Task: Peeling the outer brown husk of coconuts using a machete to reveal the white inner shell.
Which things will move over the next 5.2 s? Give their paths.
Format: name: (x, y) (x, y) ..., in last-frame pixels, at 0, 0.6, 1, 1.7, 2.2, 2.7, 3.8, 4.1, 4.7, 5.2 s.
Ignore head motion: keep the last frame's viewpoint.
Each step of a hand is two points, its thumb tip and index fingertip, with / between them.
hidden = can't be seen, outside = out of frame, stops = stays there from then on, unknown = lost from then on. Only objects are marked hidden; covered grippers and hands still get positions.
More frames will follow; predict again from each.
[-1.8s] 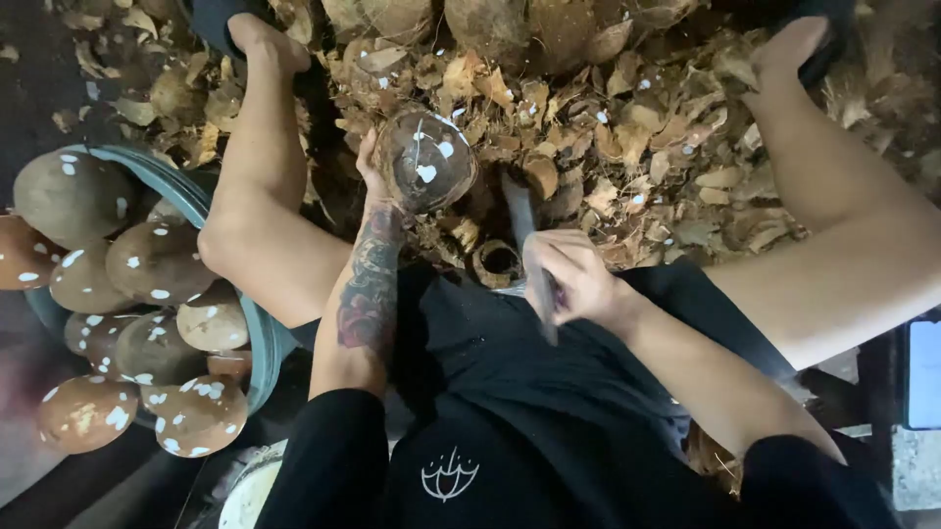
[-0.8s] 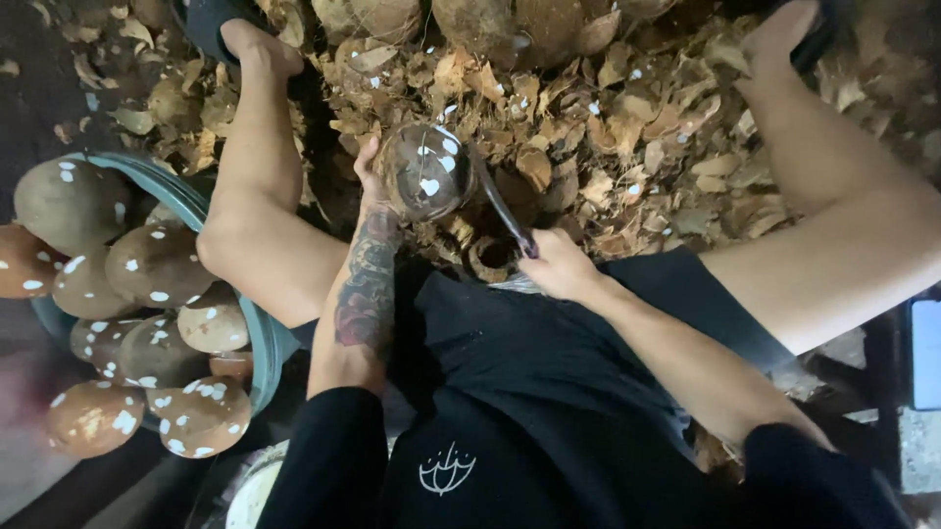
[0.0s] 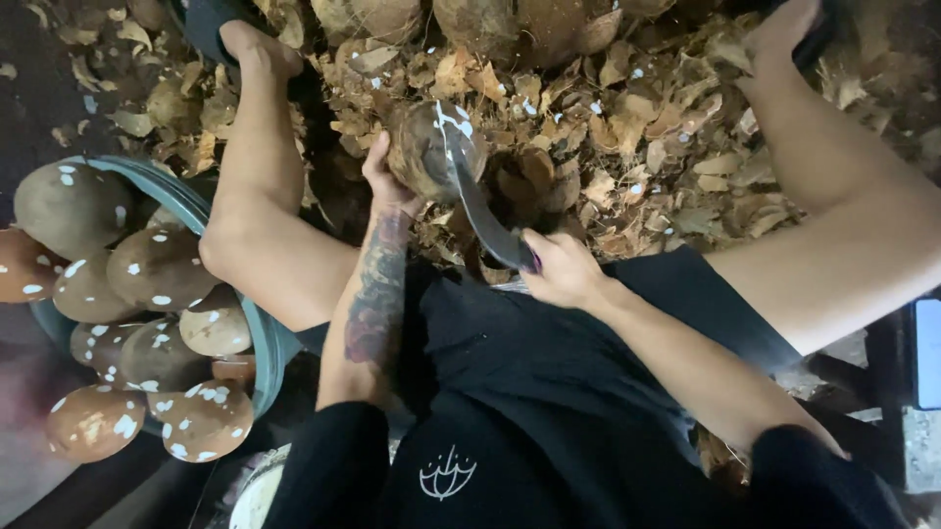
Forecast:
curved machete: (479, 215) (490, 203) (513, 199) (499, 193) (545, 272) (725, 330) (703, 329) (515, 190) (528, 193) (517, 191)
dark brown coconut with white cracks: (438, 150) (447, 149) (446, 147) (436, 150) (436, 140) (434, 136) (430, 143) (428, 149) (419, 145) (415, 152)
left hand: (377, 129)/(411, 123) (409, 140)/(420, 125) (400, 144)/(421, 132) (389, 141)/(418, 126) (399, 138)/(422, 121) (396, 144)/(413, 131) (378, 108)/(424, 118) (374, 122)/(418, 116) (357, 125)/(393, 121) (361, 121)/(401, 113)
right hand: (522, 274)/(523, 242) (521, 266)/(530, 263) (530, 260)/(535, 249) (523, 256)/(526, 252) (519, 230)/(534, 267) (548, 263)/(552, 271) (548, 261)/(551, 267) (529, 248)/(543, 261) (536, 254)/(542, 259) (525, 261)/(535, 273)

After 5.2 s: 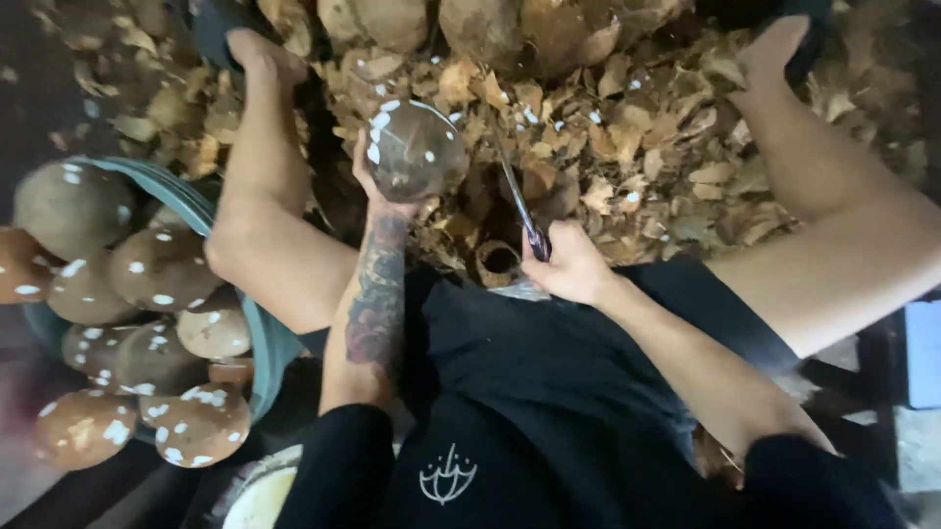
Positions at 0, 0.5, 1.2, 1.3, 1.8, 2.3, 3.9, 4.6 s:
curved machete: (516, 191) (524, 189) (595, 277) (499, 208) (483, 180) (483, 187) (505, 192) (524, 203)
dark brown coconut with white cracks: (413, 150) (429, 147) (433, 130) (435, 133) (431, 136) (422, 133) (440, 142) (432, 145)
left hand: (360, 117)/(399, 110) (382, 118)/(415, 114) (385, 116)/(408, 110) (392, 123)/(399, 116) (389, 128)/(404, 114) (368, 117)/(401, 106) (400, 121)/(417, 119) (385, 118)/(427, 120)
right hand: (523, 261)/(533, 273) (546, 255)/(555, 254) (532, 251)/(532, 255) (514, 260)/(521, 232) (525, 237)/(534, 233) (526, 237)/(534, 230) (516, 257)/(523, 269) (521, 250)/(524, 257)

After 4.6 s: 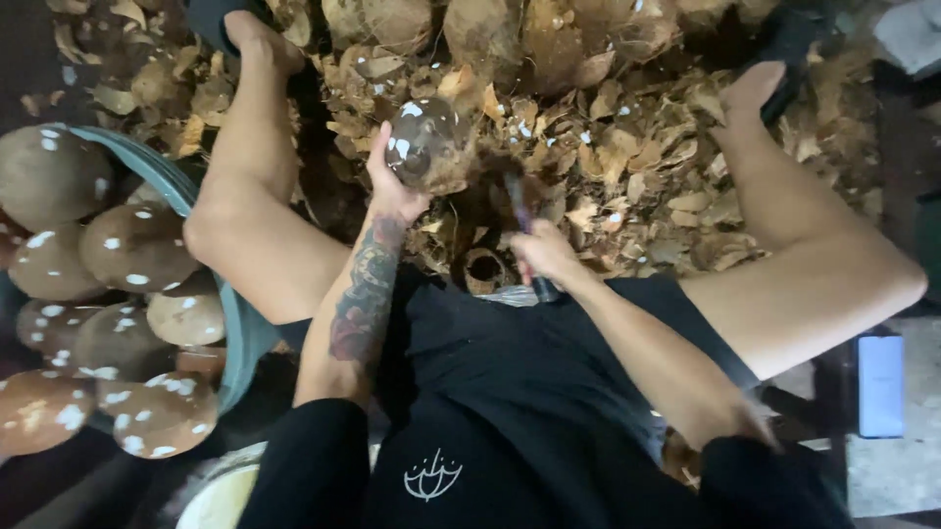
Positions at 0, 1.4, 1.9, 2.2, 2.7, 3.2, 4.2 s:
curved machete: (519, 209) (512, 163) (506, 198) (628, 178) (527, 168) (531, 185) (513, 199)
dark brown coconut with white cracks: (429, 145) (429, 131) (444, 155) (441, 160) (432, 146) (416, 152) (450, 159)
left hand: (383, 116)/(426, 120) (349, 128)/(400, 109) (413, 131)/(426, 125) (404, 126)/(426, 132) (381, 125)/(410, 130) (359, 120)/(404, 110) (418, 119)/(427, 127)
right hand: (515, 256)/(517, 262) (522, 257)/(529, 240) (521, 264)/(523, 267) (539, 255)/(538, 254) (522, 241)/(533, 249) (534, 254)/(539, 266) (528, 260)/(531, 261)

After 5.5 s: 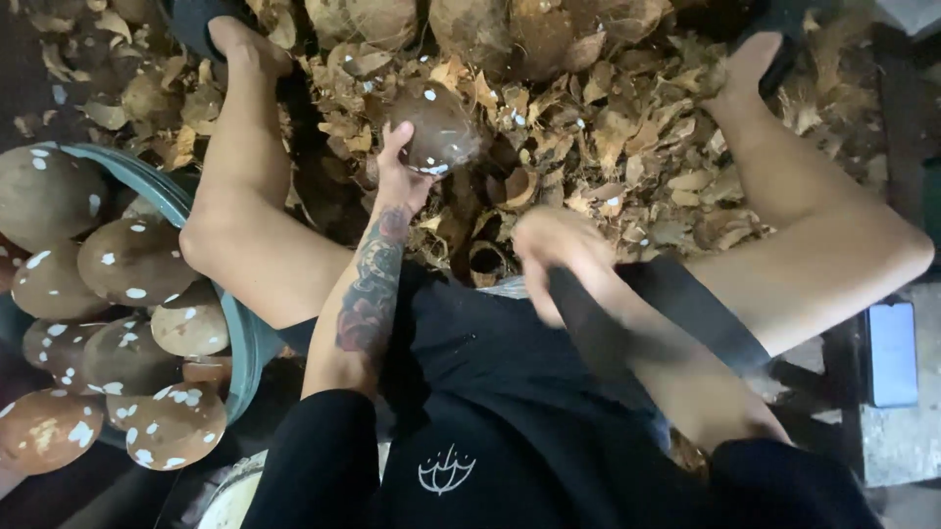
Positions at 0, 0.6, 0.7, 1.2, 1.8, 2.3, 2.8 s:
curved machete: (595, 331) (477, 210) (473, 182) (499, 198) (517, 136) (541, 134) (560, 186)
dark brown coconut with white cracks: (432, 129) (412, 131) (414, 139) (435, 155) (415, 150) (426, 152) (427, 143)
left hand: (400, 121)/(402, 118) (362, 130)/(397, 113) (375, 128)/(399, 112) (385, 152)/(412, 135) (377, 144)/(396, 119) (394, 136)/(414, 126) (374, 116)/(411, 102)
right hand: (478, 243)/(479, 218) (470, 275)/(482, 272) (472, 300)/(490, 293) (505, 267)/(507, 271) (543, 204)/(548, 199) (555, 200)/(566, 188) (435, 177)/(462, 98)

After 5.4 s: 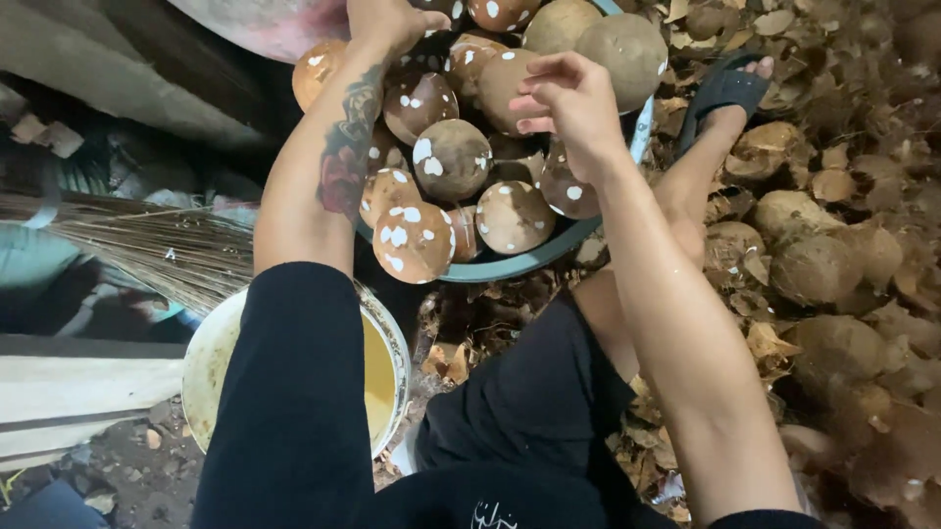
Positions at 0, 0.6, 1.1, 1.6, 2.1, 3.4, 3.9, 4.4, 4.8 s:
curved machete: (716, 443) (716, 443) (716, 443) (705, 423) (680, 420) (721, 385) (712, 386) (724, 404) (738, 374)
dark brown coconut with white cracks: (432, 15) outside outside stops
tan fibrous coconut: (816, 269) (816, 269) (816, 269) (816, 269) (816, 269) (697, 280) (687, 281) (699, 295) (718, 302)
left hand: (445, 21)/(407, 2) (446, 28)/outside (716, 79)/(734, 54) (740, 121)/(732, 134) (743, 218)/(717, 216) (696, 233)/(700, 247) (689, 238)/(697, 254) (688, 241)/(704, 257) (733, 254)/(739, 281)
right hand: (538, 93)/(529, 69) (551, 91)/(544, 77) (859, 286)/(866, 276) (665, 446)/(673, 447) (646, 441)/(660, 442) (677, 414)/(677, 421) (677, 419)/(677, 431) (686, 442)/(677, 457) (686, 413)/(690, 417)

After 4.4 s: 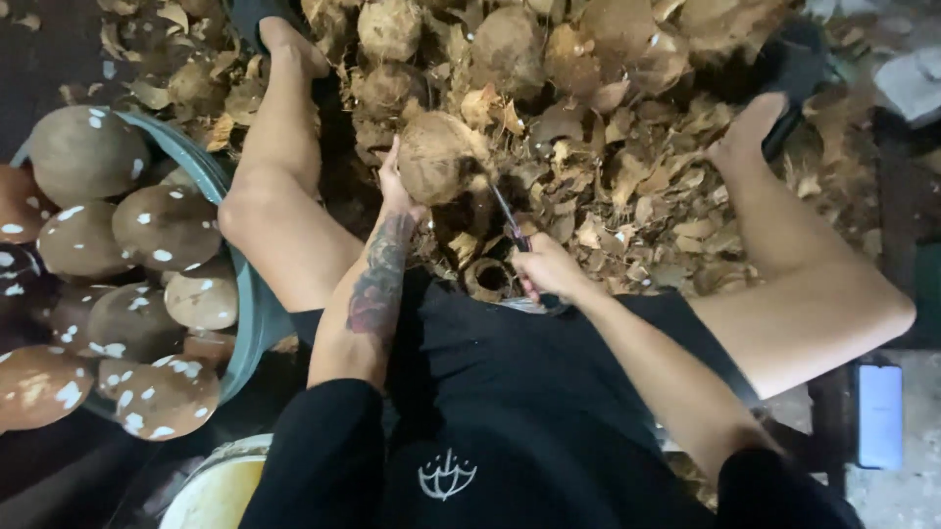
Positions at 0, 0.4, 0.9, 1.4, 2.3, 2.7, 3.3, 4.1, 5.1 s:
curved machete: (506, 213) (538, 159) hidden hidden (571, 213) (571, 213) (571, 213) (571, 213) (546, 199)
tan fibrous coconut: (438, 157) (435, 154) (476, 188) (480, 174) (522, 161) (523, 191) (522, 197) (442, 152) (438, 153)
left hand: (377, 144)/(410, 132) (384, 125)/(433, 122) (447, 146)/(480, 153) (472, 192)/(467, 139) (488, 130)/(522, 131) (501, 139)/(534, 163) (492, 178)/(541, 135) (422, 174)/(402, 122) (384, 119)/(430, 115)
right hand: (511, 270)/(516, 287) (541, 227)/(552, 223) (488, 145)/(496, 122) (595, 76)/(527, 99) (789, 82)/(749, 32) (623, 117)/(593, 155) (825, 115)/(801, 98) (587, 221)/(593, 208) (570, 249)/(568, 239)

